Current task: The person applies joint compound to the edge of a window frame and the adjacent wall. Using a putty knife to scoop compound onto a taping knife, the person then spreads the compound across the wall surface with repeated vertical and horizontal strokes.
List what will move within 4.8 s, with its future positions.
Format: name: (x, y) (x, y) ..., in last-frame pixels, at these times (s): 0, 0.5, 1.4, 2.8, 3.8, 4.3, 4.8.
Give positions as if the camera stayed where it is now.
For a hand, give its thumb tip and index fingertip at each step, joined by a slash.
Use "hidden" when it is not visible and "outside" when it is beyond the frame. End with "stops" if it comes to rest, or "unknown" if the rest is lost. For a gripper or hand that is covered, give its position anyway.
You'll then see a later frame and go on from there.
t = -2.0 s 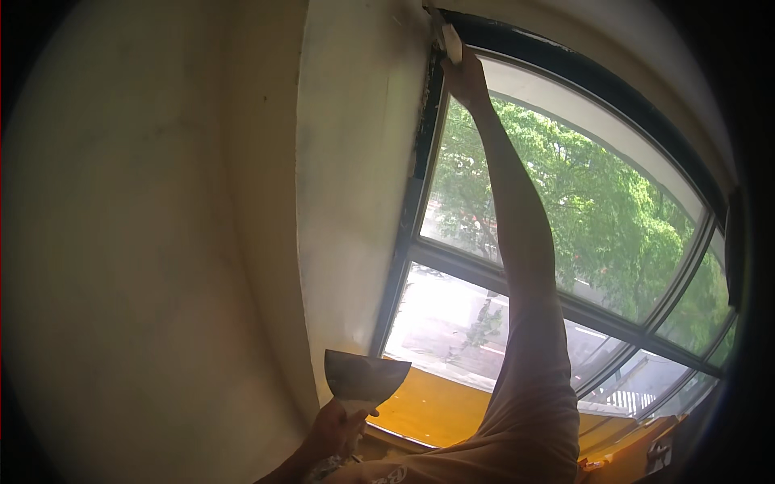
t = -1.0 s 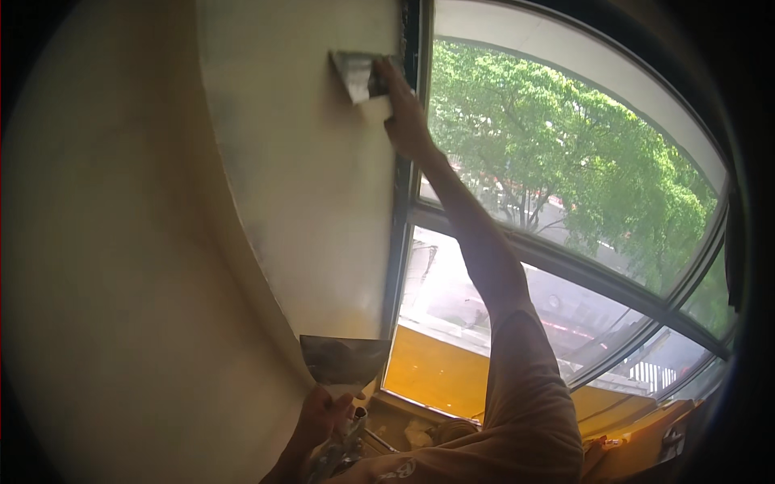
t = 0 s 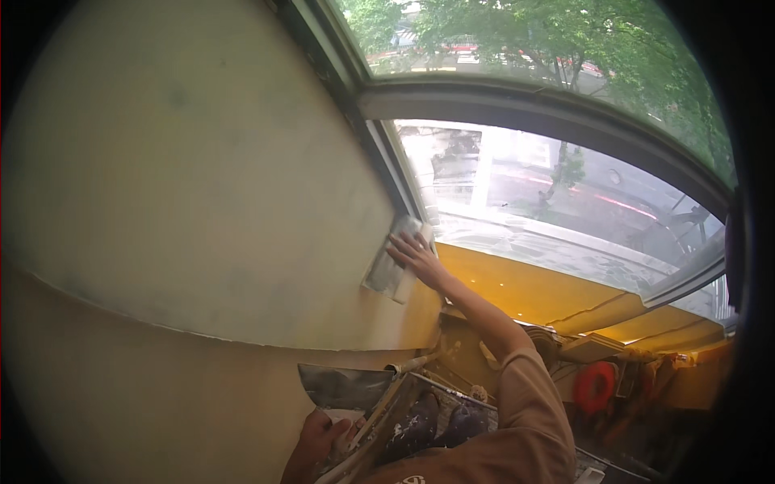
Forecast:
metal putty knife with flared blade: (343, 398) (332, 395) (319, 407) (324, 350) (343, 398) (349, 389) (347, 343)
wide rectangular taping knife with white grip: (397, 259) (418, 220) (349, 322) (384, 308) (183, 61) (363, 278) (386, 337)
left hand: (347, 418)/(355, 414) (338, 416)/(347, 411) (323, 421)/(328, 413) (335, 368)/(324, 344) (349, 415)/(341, 416) (346, 399)/(345, 399) (350, 361)/(358, 353)
right hand: (410, 258)/(390, 245) (420, 229)/(411, 200) (372, 330)/(354, 294) (442, 317)/(404, 286) (229, 57)/(151, 51) (381, 279)/(346, 272) (404, 340)/(369, 330)

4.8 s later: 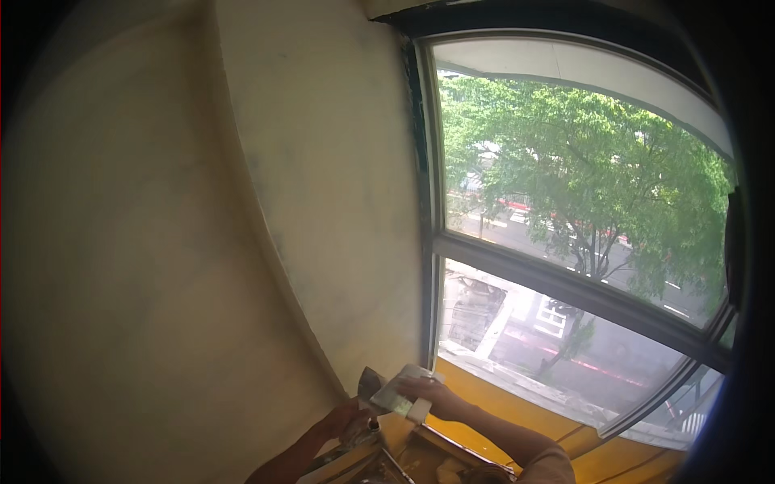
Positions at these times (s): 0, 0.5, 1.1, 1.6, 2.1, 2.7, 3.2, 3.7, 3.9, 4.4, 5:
metal putty knife with flared blade: (369, 394) (347, 400) (322, 426) (321, 444) (384, 421) (384, 426) (381, 409) (333, 400) (324, 413) (309, 431) (361, 403)
wide rectangular taping knife with white grip: (407, 392) (359, 27) (339, 76) (381, 354) (448, 375) (432, 419) (407, 419) (411, 259) (325, 48) (324, 201) (384, 417)
left hand: (367, 407)/(372, 406) (341, 412)/(346, 404) (318, 439)/(322, 429) (320, 453)/(324, 446) (376, 430)/(380, 430) (375, 438)/(380, 436) (383, 414)/(389, 394) (339, 410)/(333, 394) (330, 424)/(324, 415) (316, 443)/(309, 433) (358, 423)/(363, 420)
right hand: (416, 400)/(399, 382) (399, 50)/(368, 20) (369, 95)/(338, 62) (392, 364)/(375, 351) (449, 396)/(448, 380) (438, 426)/(427, 407) (419, 424)/(410, 406) (424, 285)/(421, 258) (360, 69)/(338, 37) (346, 223)/(317, 196) (397, 425)/(378, 407)

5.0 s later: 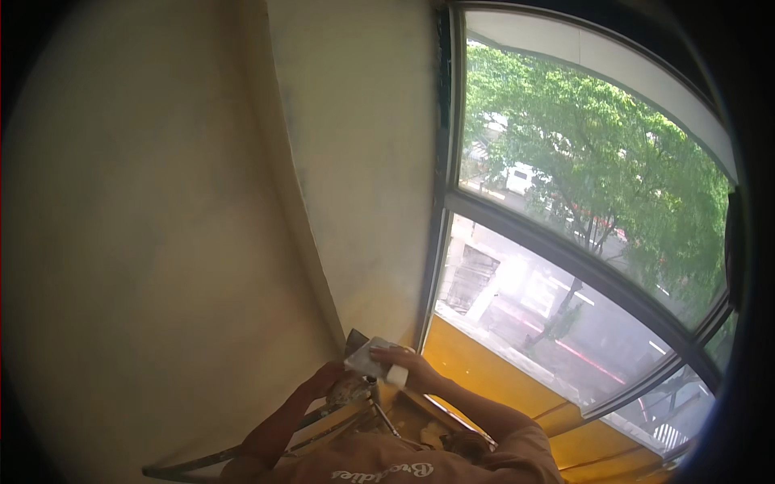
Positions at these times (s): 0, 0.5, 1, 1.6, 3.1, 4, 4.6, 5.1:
metal putty knife with flared blade: (355, 350) (342, 332) (337, 341) (315, 386) (289, 402) (365, 383) (411, 367) (407, 341)
wide rectangular taping knife with white grip: (379, 362) (418, 224) outside (355, 283) (367, 272) (446, 340) (455, 374) (446, 374)
left hand: (352, 371)/(356, 367) (334, 347)/(341, 333) (331, 359)/(335, 346) (314, 403)/(315, 393) (290, 413)/(292, 407) (358, 391)/(361, 386) (403, 376)/(405, 373) (406, 358)/(407, 333)
right hand: (392, 371)/(375, 350) (417, 241)/(424, 205) outside (370, 297)/(343, 280) (370, 292)/(354, 277) (440, 358)/(444, 345) (454, 385)/(451, 359) (463, 384)/(455, 363)

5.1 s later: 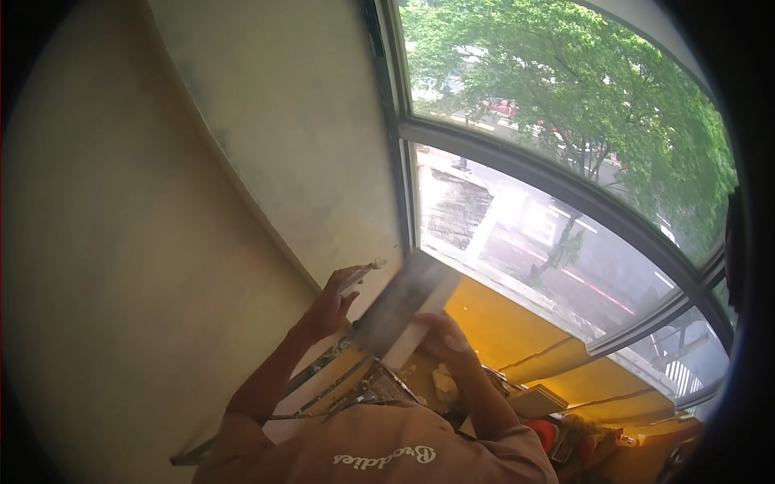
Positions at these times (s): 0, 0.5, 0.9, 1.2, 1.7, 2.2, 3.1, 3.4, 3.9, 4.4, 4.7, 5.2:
metal putty knife with flared blade: (360, 276) (344, 294) (325, 321) (296, 338) (300, 378) (341, 344) (301, 310) (280, 340) (273, 368) (296, 362) (313, 356) (347, 335)
wide rectangular taping knife with white grip: (406, 309) (397, 285) (343, 73) (310, 63) (369, 249) (407, 288) (355, 155) outside (328, 162) (369, 264) (392, 300) (427, 306)
left hand: (362, 294)/(358, 267) (331, 304)/(333, 284) (323, 336)/(319, 322) (297, 357)/(292, 347) (297, 390)/(291, 383) (333, 349)/(338, 350) (292, 325)/(299, 306) (273, 352)/(282, 341) (264, 378)/(274, 368) (284, 371)/(295, 364) (308, 361)/(313, 358) (338, 339)/(344, 338)
right hand: (426, 318)/(416, 296) (417, 296)/(408, 274) (379, 83)/(340, 56) (332, 67)/(300, 48) (372, 259)/(360, 251) (403, 304)/(401, 291) (381, 156)/(346, 139) outside (343, 171)/(314, 155) (375, 273)/(359, 264) (398, 304)/(383, 296) (426, 319)/(430, 306)

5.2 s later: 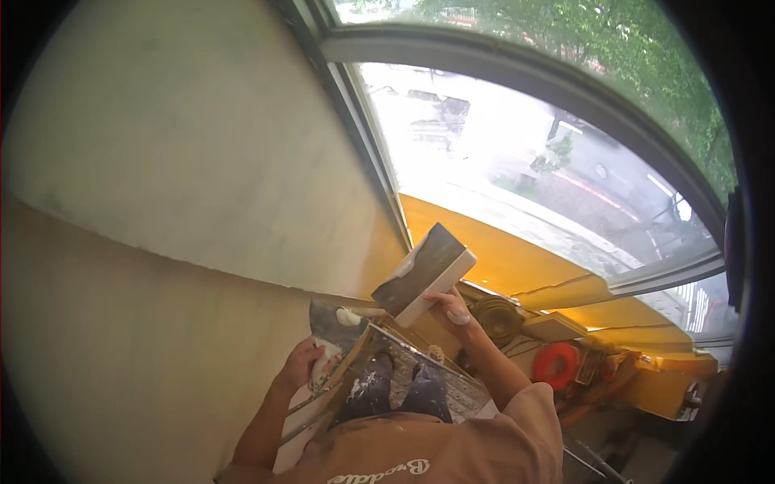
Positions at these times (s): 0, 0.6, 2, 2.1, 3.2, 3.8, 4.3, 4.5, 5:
metal putty knife with flared blade: (334, 334) (342, 309) (272, 340) (273, 342) (278, 353) (321, 289) (329, 291) (331, 290) (327, 280)
wide rectangular taping knife with white grip: (424, 273) (410, 317) hidden hidden (361, 201) (431, 246) (485, 264) (441, 321) (386, 306)
left hand: (324, 343)/(332, 338) (320, 327)/(334, 314) (262, 357)/(271, 341) (263, 359)/(272, 343) (266, 366)/(275, 350) (309, 303)/(319, 301) (313, 309)/(323, 307) (316, 310)/(326, 308) (316, 300)/(318, 274)
right hand: (426, 292)/(428, 272) (406, 329)/(392, 297) unknown

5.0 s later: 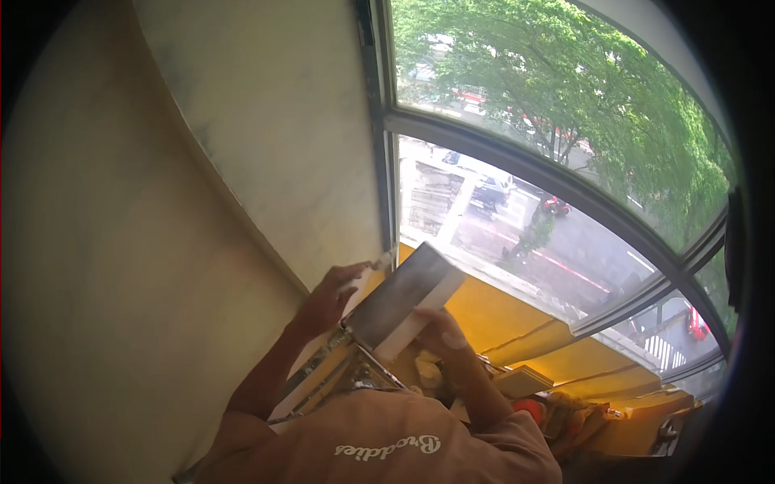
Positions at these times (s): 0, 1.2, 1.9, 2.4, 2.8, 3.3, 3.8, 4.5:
metal putty knife with flared blade: (367, 273) (364, 287) (320, 315) (317, 319) (320, 316) (322, 311) (317, 319) (321, 320)
wide rectangular taping knife with white grip: (402, 300) (413, 294) outside outside hidden outside outside outside
left hand: (355, 288)/(362, 268) (344, 304)/(352, 303) (303, 335)/(310, 328) (298, 332)/(307, 325) unknown
right hand: (425, 315)/(416, 300) (415, 297)/(405, 278) unknown

